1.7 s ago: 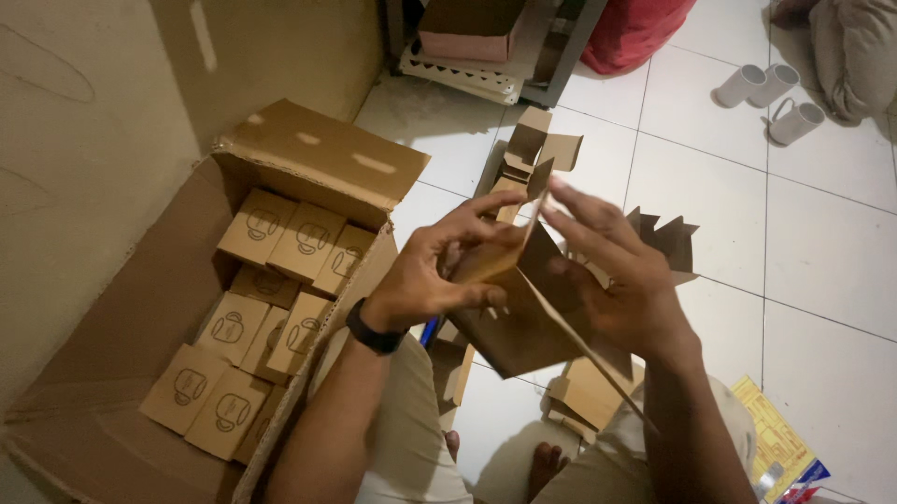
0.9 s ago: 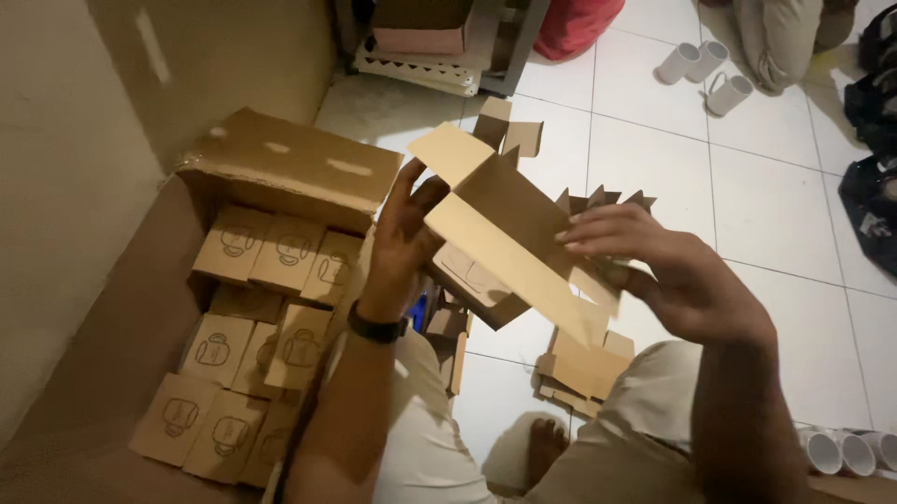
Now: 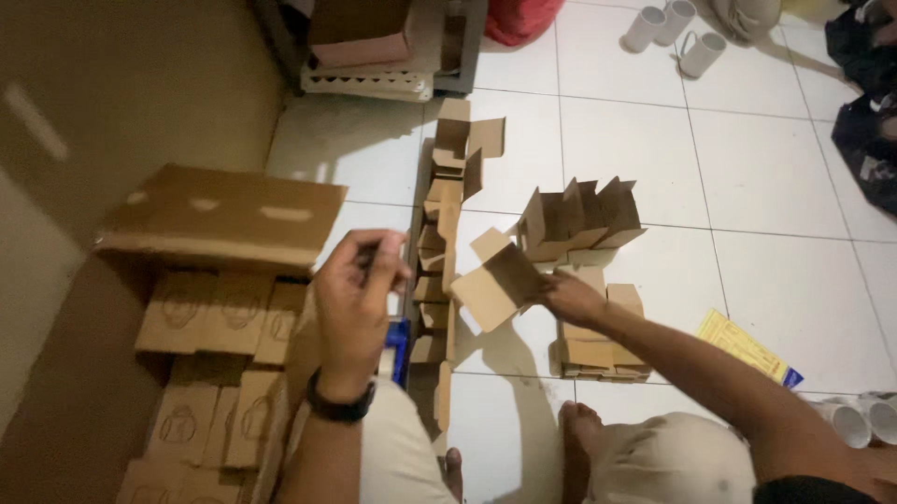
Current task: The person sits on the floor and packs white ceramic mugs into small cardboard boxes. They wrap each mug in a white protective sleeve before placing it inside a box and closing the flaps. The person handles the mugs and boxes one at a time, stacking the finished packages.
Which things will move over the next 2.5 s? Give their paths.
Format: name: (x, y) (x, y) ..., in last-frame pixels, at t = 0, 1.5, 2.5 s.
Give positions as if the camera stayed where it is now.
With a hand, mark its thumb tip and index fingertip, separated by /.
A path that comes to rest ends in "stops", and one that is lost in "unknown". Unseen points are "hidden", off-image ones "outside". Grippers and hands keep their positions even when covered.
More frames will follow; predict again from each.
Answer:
left hand: (398, 248)/(406, 248) (477, 281)/(476, 279) (608, 351)/(613, 347)
right hand: (544, 310)/(532, 311) (634, 158)/(639, 164) (691, 135)/(712, 122)

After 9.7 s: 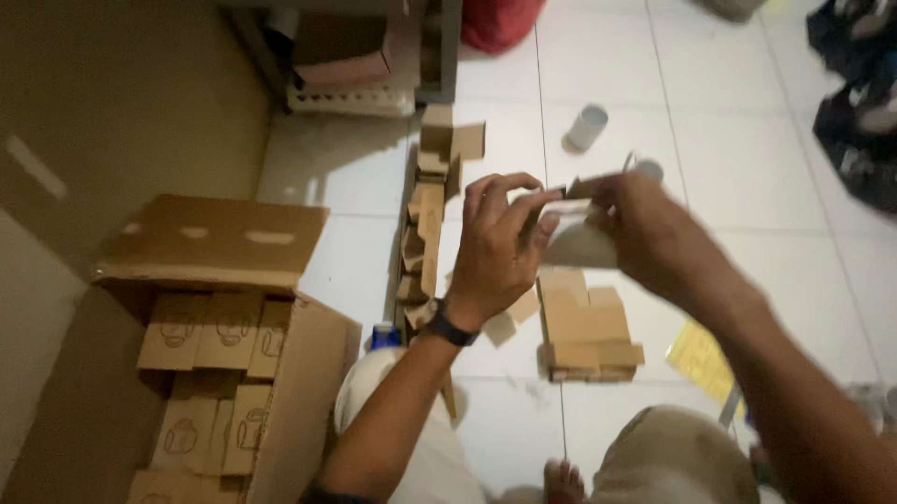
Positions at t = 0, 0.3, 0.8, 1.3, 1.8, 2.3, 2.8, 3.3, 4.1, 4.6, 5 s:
white mug with blue print: (577, 241) (530, 255) (530, 272) (535, 276) (531, 271) (529, 273) (523, 270) (521, 272) (521, 275) (526, 283) (555, 331)
white paper sleeve: (577, 246) (528, 271) (546, 300) (553, 314) (563, 306) (563, 313) (549, 310) (547, 315) (554, 323) (551, 307) (598, 290)
left hand: (555, 227)/(555, 207) (505, 246)/(511, 254) (518, 252)/(512, 272) (529, 259)/(520, 279) (525, 263)/(516, 283) (517, 261)/(512, 283) (518, 261)/(511, 277) (501, 258)/(499, 270) (499, 260)/(493, 281) (499, 277)/(497, 297) (564, 342)/(543, 337)
right hand: (600, 225)/(602, 212) (540, 246)/(534, 237) (541, 270)/(534, 273) (545, 283)/(538, 282) (537, 285)/(530, 283) (539, 283)/(531, 286) (541, 278)/(528, 279) (553, 277)/(539, 276) (540, 311)/(537, 318) (569, 287)/(556, 284) (589, 259)/(577, 232)

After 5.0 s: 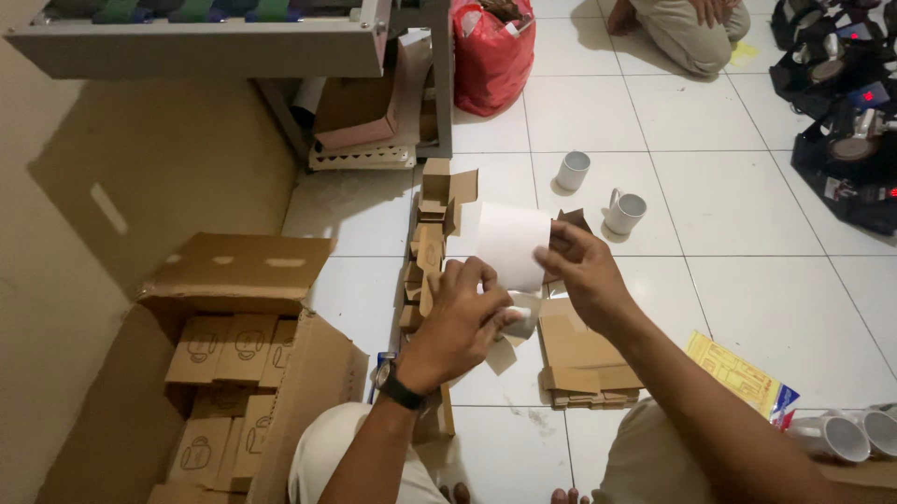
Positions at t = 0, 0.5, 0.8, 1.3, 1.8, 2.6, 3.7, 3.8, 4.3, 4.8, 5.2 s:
white mug with blue print: (513, 315) (488, 291) (453, 271) (408, 264) (406, 274) (538, 314) (551, 345) (551, 343) (570, 346) (587, 310) (551, 380)
white paper sleeve: (505, 244) (567, 219) (608, 232) (636, 261) (635, 279) (635, 468) (635, 468) (635, 468) (635, 468) hidden hidden
small cardboard box with mug logo: (436, 414) (436, 414) (436, 414) (436, 414) (436, 414) (436, 414) (431, 403) (430, 402) (443, 401) (503, 373) (485, 387)
left hand: (520, 324)/(504, 322) (489, 301)/(482, 301) (444, 275)/(438, 279) (396, 259)/(395, 262) (384, 280)/(391, 279) (509, 320)/(514, 321) (420, 399)/(416, 395) (425, 414)/(417, 412) (424, 397)/(424, 402) (465, 347)/(466, 355) (495, 358)/(492, 355)
right hand: (536, 251)/(530, 233) (581, 251)/(584, 242) (634, 239)/(641, 237) (652, 253)/(663, 221) (651, 275)/(654, 258) (628, 405)/(623, 375) (558, 333)/(558, 327) (561, 328)/(560, 323) (581, 325)/(575, 314) (614, 284)/(605, 266) (562, 376)/(544, 354)

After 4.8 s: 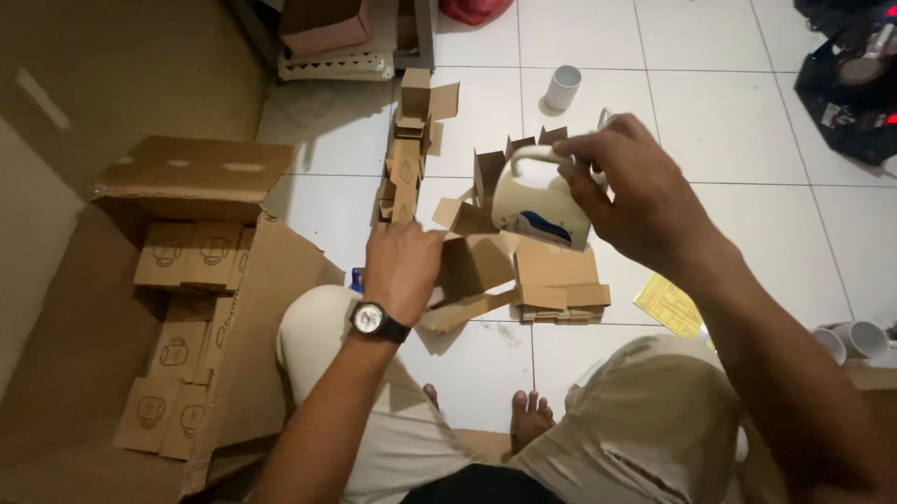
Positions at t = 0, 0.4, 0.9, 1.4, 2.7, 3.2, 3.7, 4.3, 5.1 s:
white mug with blue print: (541, 204) (494, 268) (412, 309) (388, 307) (393, 294) (382, 293) stops
small cardboard box with mug logo: (462, 277) (439, 282) (413, 324) (400, 323) (393, 319) (377, 326) stops
left hand: (427, 251)/(428, 259) (450, 257)/(448, 254) (411, 268)/(413, 263) (388, 269)/(404, 269) (374, 262)/(387, 258) (371, 311)/(396, 265) (340, 304)/(337, 292) (343, 313)/(350, 298) (337, 305)/(352, 299)
right hand: (570, 177)/(562, 158) (504, 264)/(489, 243) (384, 295)/(397, 301) (386, 293)/(392, 296) (466, 236)/(457, 221) (422, 406)/(421, 311) (438, 339)/(417, 311) (435, 341)/(416, 313) (438, 333)/(417, 281)

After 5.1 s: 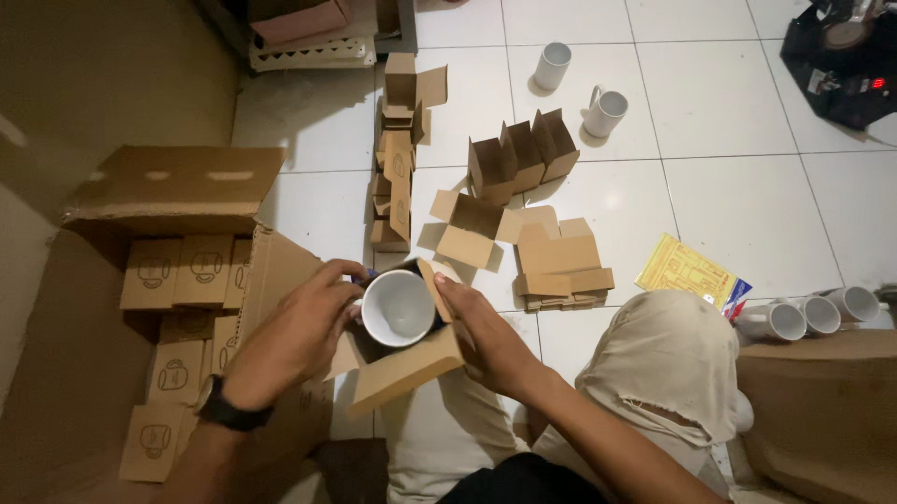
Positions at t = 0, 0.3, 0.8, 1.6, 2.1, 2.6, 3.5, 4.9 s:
small cardboard box with mug logo: (399, 333) (398, 334) (406, 327) (398, 323) (403, 334) (415, 329) (378, 334) (187, 344)
left hand: (354, 319)/(368, 311) (359, 325)/(366, 319) (332, 298)/(329, 271) (394, 328)/(339, 265) (385, 331)/(386, 315) (381, 316)/(391, 307) (355, 313)/(361, 303) (201, 373)/(173, 346)
right hand: (459, 338)/(437, 287) (461, 340)/(439, 286) (458, 344)/(434, 315) (439, 341)/(448, 291) (442, 313)/(437, 294) (451, 293)/(449, 290) (407, 325)/(390, 287) (246, 375)/(247, 362)

